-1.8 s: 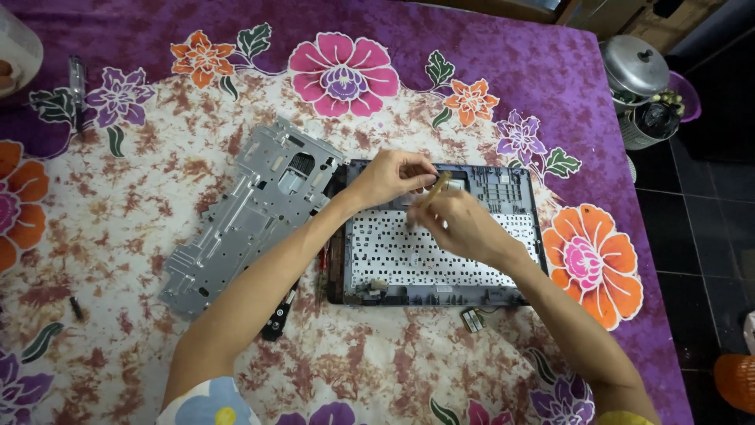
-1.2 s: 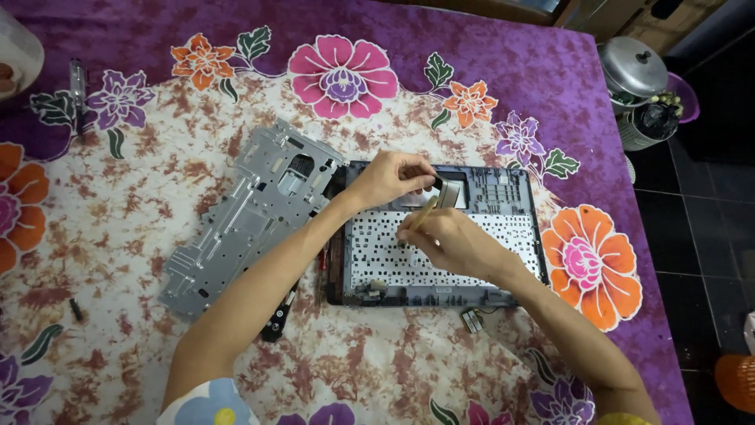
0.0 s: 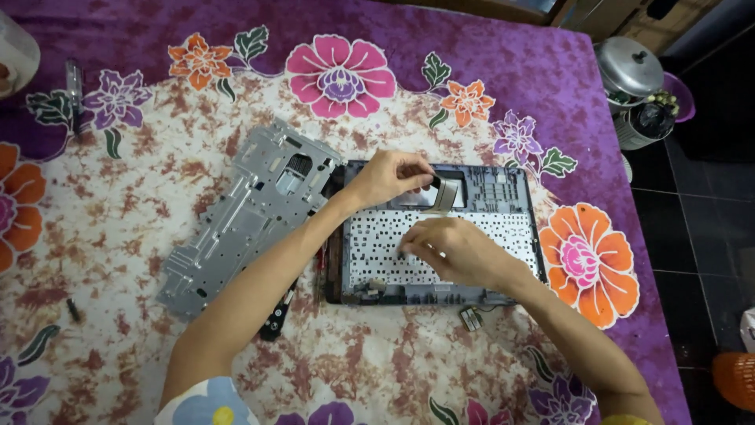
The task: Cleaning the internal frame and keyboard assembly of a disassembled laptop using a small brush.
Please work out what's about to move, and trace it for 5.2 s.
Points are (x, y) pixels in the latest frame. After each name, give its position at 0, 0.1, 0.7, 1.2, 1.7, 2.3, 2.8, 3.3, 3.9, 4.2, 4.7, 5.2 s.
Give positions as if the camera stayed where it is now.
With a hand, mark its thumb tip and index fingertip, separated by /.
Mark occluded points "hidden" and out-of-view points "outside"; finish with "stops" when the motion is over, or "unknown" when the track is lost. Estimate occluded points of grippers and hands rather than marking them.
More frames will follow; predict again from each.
small wooden-handled brush: (415, 241) (420, 232) (420, 242) (422, 252) (432, 243) (452, 246) (458, 233) (459, 203) (473, 197) (475, 201) stops
right hand: (401, 247)/(409, 258) (415, 243)/(424, 252) (410, 256)/(417, 266) (399, 269)/(409, 280) (419, 257)/(434, 270) (439, 250)/(439, 261) (444, 235)/(445, 244) (450, 218)/(453, 228) (465, 211)/(463, 221) (471, 210)/(483, 220) (463, 213)/(468, 229) (461, 220)/(461, 231)

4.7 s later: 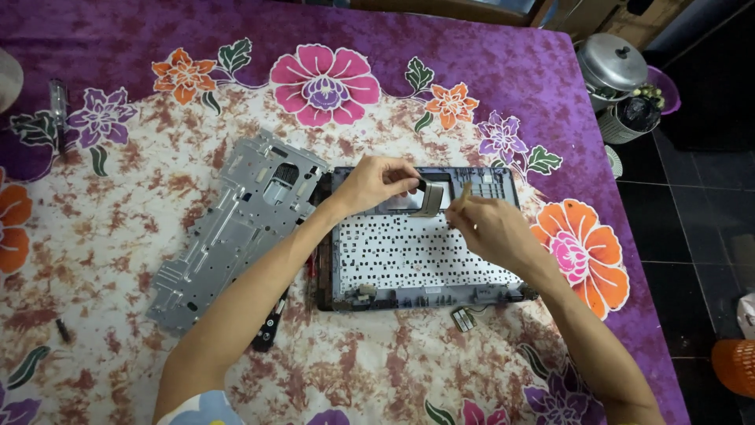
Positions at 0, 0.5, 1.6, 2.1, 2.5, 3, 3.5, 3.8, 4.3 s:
small wooden-handled brush: (461, 203) (461, 208) (475, 223) (509, 234) (497, 244) (518, 234) (536, 229) (518, 236) (516, 213)
right hand: (449, 216)/(455, 231) (447, 223)/(448, 233) (466, 240)/(468, 246) (483, 242)/(471, 258) (471, 261)/(465, 278) (495, 248)/(490, 264) (508, 241)/(506, 252) (497, 263)/(501, 270) (496, 231)/(493, 240)

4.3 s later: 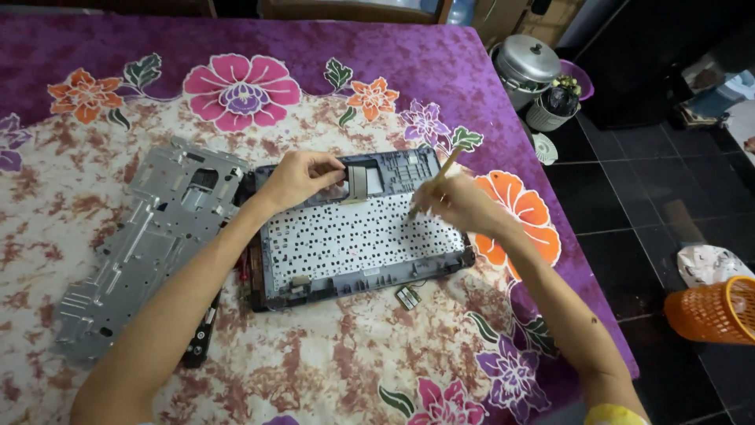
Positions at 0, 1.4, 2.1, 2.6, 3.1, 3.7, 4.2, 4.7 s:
small wooden-handled brush: (435, 182) (446, 171) (452, 161) (449, 186) (449, 205) (443, 207) (429, 206) (407, 205)
right hand: (420, 201)/(420, 212) (428, 197)/(432, 206) (437, 187)/(446, 194) (446, 219)/(462, 232) (453, 237)/(468, 242) (445, 234)/(458, 241) (410, 230)/(412, 235) (384, 228)/(380, 235)

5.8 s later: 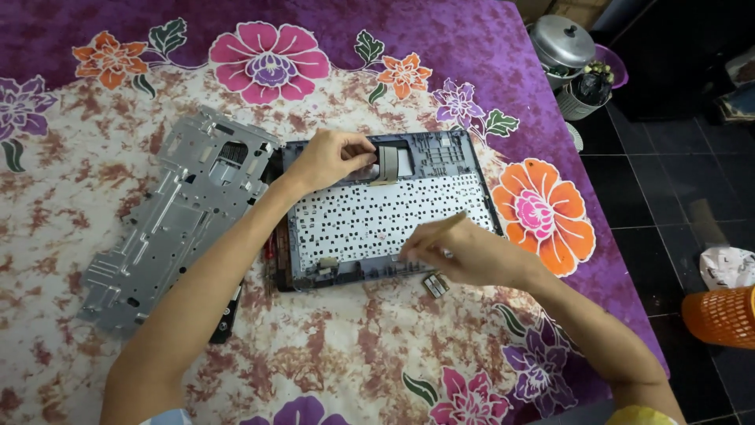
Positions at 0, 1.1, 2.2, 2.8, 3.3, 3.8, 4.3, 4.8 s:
small wooden-handled brush: (432, 237) (474, 193) (482, 222) (417, 219) (405, 216) (382, 219) (370, 237) (340, 237)
silver metal keyboard backing plate: (178, 218) (194, 230) (367, 227) (379, 211) stops
flat keyboard ribbon cable: (388, 164) (389, 184) hidden hidden hidden hidden hidden hidden
left hand: (373, 156)/(377, 155) (232, 177)/(186, 147) (376, 145)/(372, 140) (375, 123)/(367, 120) (371, 133)/(365, 132) stops
right hand: (414, 256)/(412, 265) (441, 209)/(432, 213) (435, 247)/(435, 238) (387, 253)/(382, 256) (380, 232)/(373, 236) (360, 236)/(351, 241) (342, 266)/(337, 267) (318, 253)/(318, 260)

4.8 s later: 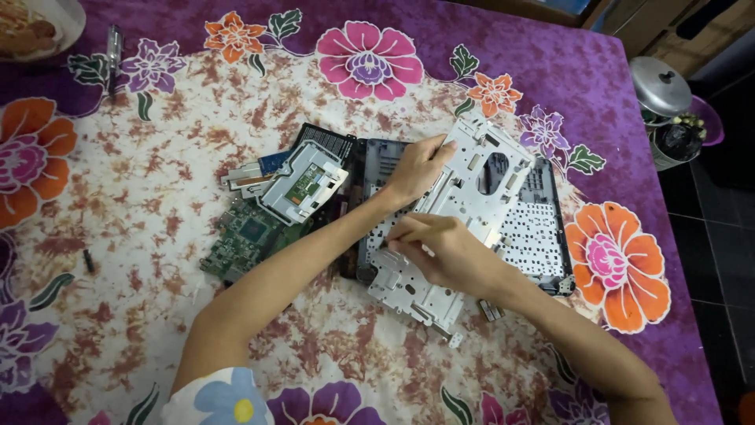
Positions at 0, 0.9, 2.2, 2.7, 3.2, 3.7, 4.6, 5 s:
small wooden-handled brush: (419, 234) (410, 239) (393, 267) (395, 265) (388, 273) (440, 251) (466, 237) (482, 212)
left hand: (453, 144)/(450, 141) (454, 142)/(456, 144) (458, 143)/(451, 137) (467, 152)/(459, 158) (465, 153)/(448, 168) (470, 155)/(454, 169) (472, 152)/(462, 150) (472, 149)/(459, 155)
right hand: (395, 244)/(393, 251) (387, 254)/(389, 258) (379, 288)/(381, 292) (378, 293)/(377, 295) (371, 299)/(375, 299) (412, 274)/(409, 277) (431, 260)/(425, 262) (446, 224)/(436, 224)

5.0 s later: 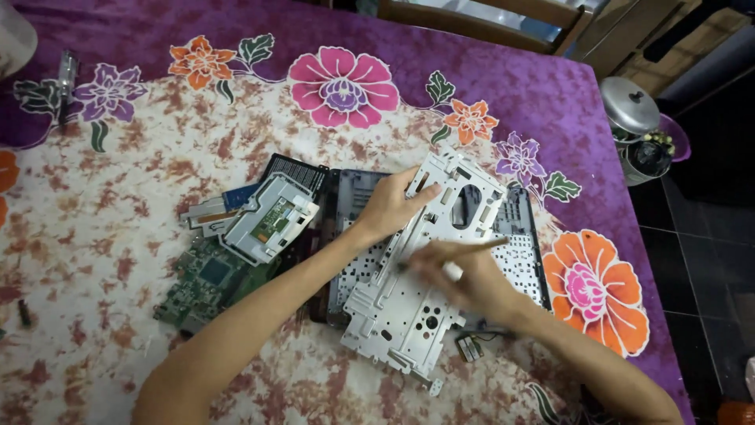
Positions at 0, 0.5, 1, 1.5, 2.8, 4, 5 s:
small wooden-handled brush: (454, 254) (475, 222) (467, 210) (443, 235) (461, 195) (486, 151) (494, 136)
left hand: (445, 184)/(432, 188) (438, 179)/(432, 181) (427, 172)/(426, 170) (428, 174)/(429, 174) (418, 170)/(423, 196) (420, 165)/(431, 178) (421, 168)/(428, 184)
right hand: (417, 267)/(407, 267) (439, 229)/(435, 231) (435, 212)/(429, 209) (407, 252)/(400, 251) (420, 215)/(414, 215) (444, 159)/(436, 158) (457, 145)/(458, 152)

